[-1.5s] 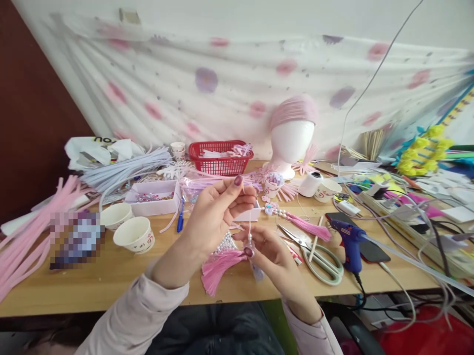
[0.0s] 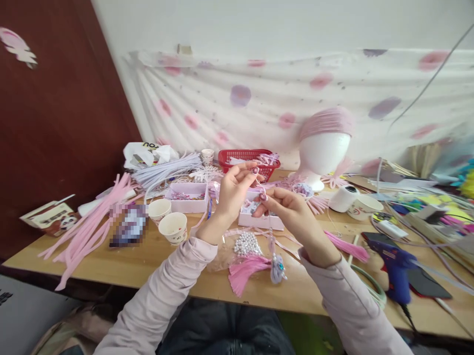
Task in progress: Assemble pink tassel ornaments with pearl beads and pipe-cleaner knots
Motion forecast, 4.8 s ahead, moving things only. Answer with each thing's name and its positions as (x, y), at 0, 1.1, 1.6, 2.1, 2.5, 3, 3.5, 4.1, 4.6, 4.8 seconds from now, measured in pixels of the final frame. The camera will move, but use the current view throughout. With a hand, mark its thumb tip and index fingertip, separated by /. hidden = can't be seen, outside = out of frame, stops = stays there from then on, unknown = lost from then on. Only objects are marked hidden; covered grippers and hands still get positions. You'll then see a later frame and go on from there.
pink tassel ornament with pearls and pipe-cleaner knots: (267, 258) (279, 223) (279, 210) (266, 222) (262, 240) (264, 247) (260, 255) (258, 243) stops
left hand: (258, 172)/(255, 167) (289, 240)/(283, 237) (282, 262)/(281, 252) (273, 217)/(270, 208) (266, 240)/(263, 234) (262, 250)/(256, 239) (270, 250)/(265, 244) (261, 238)/(258, 235) (256, 238)/(252, 235) (259, 238)/(258, 237)
right hand: (257, 195)/(257, 205) (304, 89)/(303, 109) (295, 86)/(299, 106) (277, 146)/(284, 159) (281, 189)/(287, 200) (284, 219)/(295, 234) (259, 243)/(268, 251) (270, 237)/(274, 251) (306, 244)/(304, 244) (288, 234)/(283, 235)

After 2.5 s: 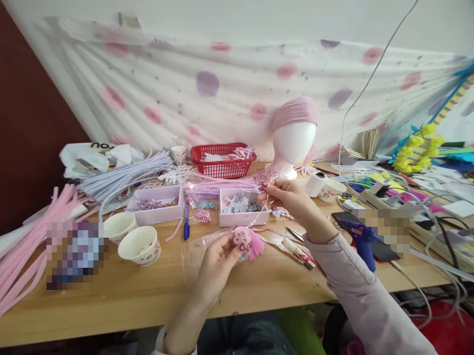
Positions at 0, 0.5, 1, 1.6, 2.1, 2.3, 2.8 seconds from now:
pink tassel ornament with pearls and pipe-cleaner knots: (245, 242) (248, 248) (245, 259) (241, 245) (239, 243) (239, 244) (238, 252)
left hand: (249, 241)/(246, 233) (246, 255)/(239, 241) (254, 255)/(248, 247) (243, 240)/(241, 235) (238, 241)/(235, 237) (242, 240)/(241, 238) (248, 250)/(247, 248)
right hand: (259, 184)/(266, 193) (265, 214)/(277, 227) (243, 242)/(253, 250) (253, 235)/(259, 249) (288, 235)/(286, 235) (271, 230)/(266, 231) (241, 239)/(237, 241)

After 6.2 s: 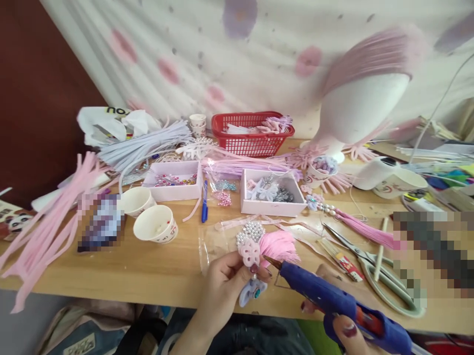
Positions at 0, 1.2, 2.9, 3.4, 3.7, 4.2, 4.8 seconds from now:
pink tassel ornament with pearls and pipe-cleaner knots: (258, 258) (264, 262) hidden (260, 260) (263, 256) (228, 217) (246, 226)
blue hot glue gun: (337, 304) (335, 298) hidden (435, 253) stops
left hand: (259, 258)/(266, 265) (267, 265)/(267, 277) unknown
right hand: (326, 313)/(304, 304) (334, 322)/(318, 324) unknown

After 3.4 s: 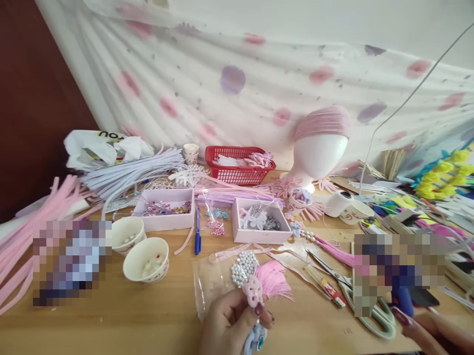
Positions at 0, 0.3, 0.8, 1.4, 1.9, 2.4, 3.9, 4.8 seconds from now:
pink tassel ornament with pearls and pipe-cleaner knots: (259, 294) (262, 289) (232, 250) (244, 257) (224, 254) (251, 292) (260, 302) (262, 300)
left hand: (262, 299)/(267, 306) (267, 299)/(272, 319) (97, 182)/(125, 203) (82, 176)/(93, 199) (146, 213)/(169, 226) (255, 295)/(262, 314) (272, 314)/(276, 321) (275, 319)/(277, 326)

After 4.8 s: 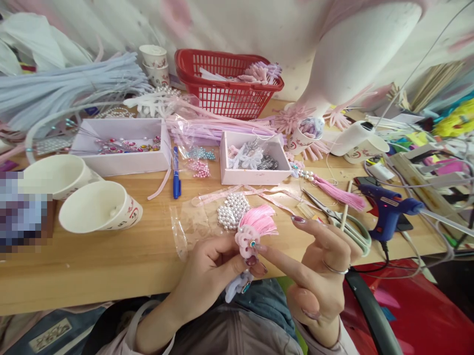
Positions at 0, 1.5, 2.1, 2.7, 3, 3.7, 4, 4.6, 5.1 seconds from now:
pink tassel ornament with pearls and pipe-cleaner knots: (250, 242) (252, 242) (251, 245) (248, 241) (248, 244) (252, 244) (249, 242) (278, 230) (280, 227)
small turquoise rhinestone: (253, 245) (252, 245) (254, 247) (246, 239) (245, 239) (246, 237) (244, 234) (283, 213) hidden
left hand: (264, 260)/(264, 263) (264, 262)/(269, 266) (267, 262)/(268, 266) (259, 252)/(254, 258) (259, 253)/(254, 254) (260, 251)/(253, 255) (258, 249)/(251, 244) (276, 223)/(284, 230) (278, 214)/(276, 217)
right hand: (306, 307)/(259, 247) (296, 310)/(254, 253) (305, 303)/(261, 254) (294, 242)/(301, 252) (297, 239)/(295, 243) (301, 241)/(299, 248) (296, 238)/(295, 234) (260, 276)/(281, 203) (276, 229)/(271, 213)

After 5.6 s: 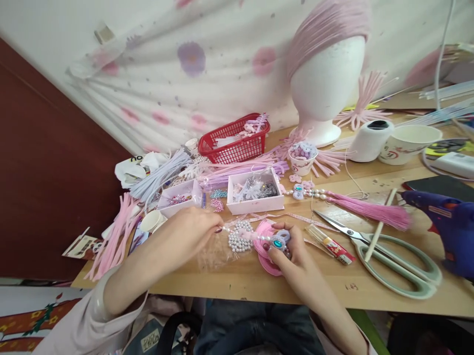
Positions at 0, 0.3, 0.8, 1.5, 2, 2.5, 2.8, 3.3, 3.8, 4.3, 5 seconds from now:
pink tassel ornament with pearls and pipe-cleaner knots: (268, 242) (267, 241) (255, 242) (247, 247) (230, 247) (227, 254) (229, 255) (217, 260) (211, 270) (220, 265) (230, 258)
left hand: (213, 222)/(223, 233) (220, 221)/(225, 229) (218, 228)/(211, 243) (209, 229)/(215, 239) (205, 227)/(211, 236) (207, 236)/(215, 244) (209, 237)/(215, 246) (198, 232)/(203, 245) (196, 238)/(199, 252) (210, 231)/(214, 239) (219, 220)/(224, 229)
right hand: (266, 242)/(272, 230) (267, 243)/(270, 229) (259, 251)/(257, 242) (253, 265)/(255, 255) (231, 247)/(226, 229) (226, 246)/(220, 243) (227, 247)/(223, 247) (218, 243)/(212, 245) (213, 246)/(213, 244) (233, 241)/(230, 243) (229, 228)/(236, 233)

